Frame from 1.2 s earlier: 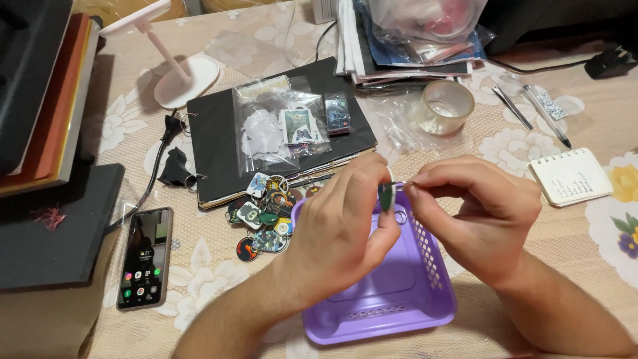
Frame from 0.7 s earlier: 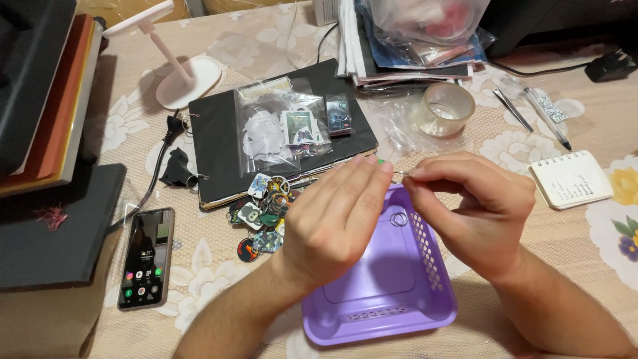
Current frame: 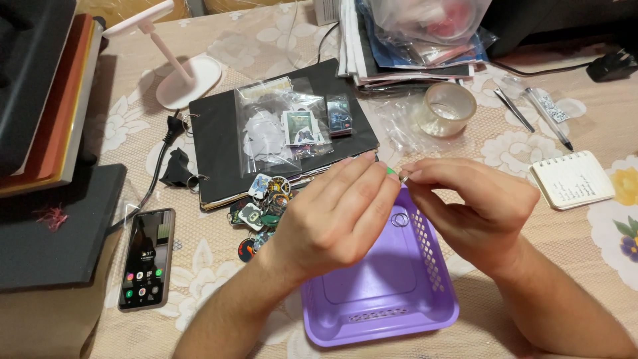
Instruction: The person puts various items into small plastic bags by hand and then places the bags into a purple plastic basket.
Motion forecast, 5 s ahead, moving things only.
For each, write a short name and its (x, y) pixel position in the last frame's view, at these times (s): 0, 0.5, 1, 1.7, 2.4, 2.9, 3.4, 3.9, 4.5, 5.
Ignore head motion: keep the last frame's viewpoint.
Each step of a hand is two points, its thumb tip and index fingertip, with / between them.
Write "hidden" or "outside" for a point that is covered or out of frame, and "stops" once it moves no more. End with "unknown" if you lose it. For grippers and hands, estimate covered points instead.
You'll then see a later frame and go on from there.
metal key ring: (404, 177) (400, 181) (402, 187) (400, 177) (394, 174) (391, 173) (393, 174) (395, 176) hidden hidden
left hand: (390, 192)/(394, 184) (391, 196)/(393, 185) (389, 192)/(392, 189) (390, 193)/(394, 177) (387, 192)/(387, 179) (385, 198)/(385, 181) (383, 188)/(382, 180) (384, 194)/(385, 181) (378, 190)/(379, 182) (321, 226)/(323, 233)
right hand: (411, 178)/(417, 178) (404, 178)/(410, 181) (411, 201)/(409, 189) (396, 174)/(398, 167) (393, 170)/(393, 169) (396, 168)/(393, 163) (400, 180)/(388, 160) (399, 173)/(394, 174) (397, 199)/(400, 200) (392, 208)/(392, 221)

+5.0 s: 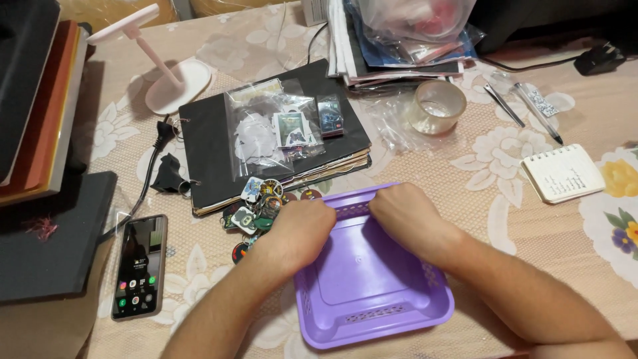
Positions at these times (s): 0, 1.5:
left hand: (316, 226)/(319, 233) (330, 254)/(343, 219)
right hand: (387, 206)/(387, 218) (357, 224)/(353, 211)

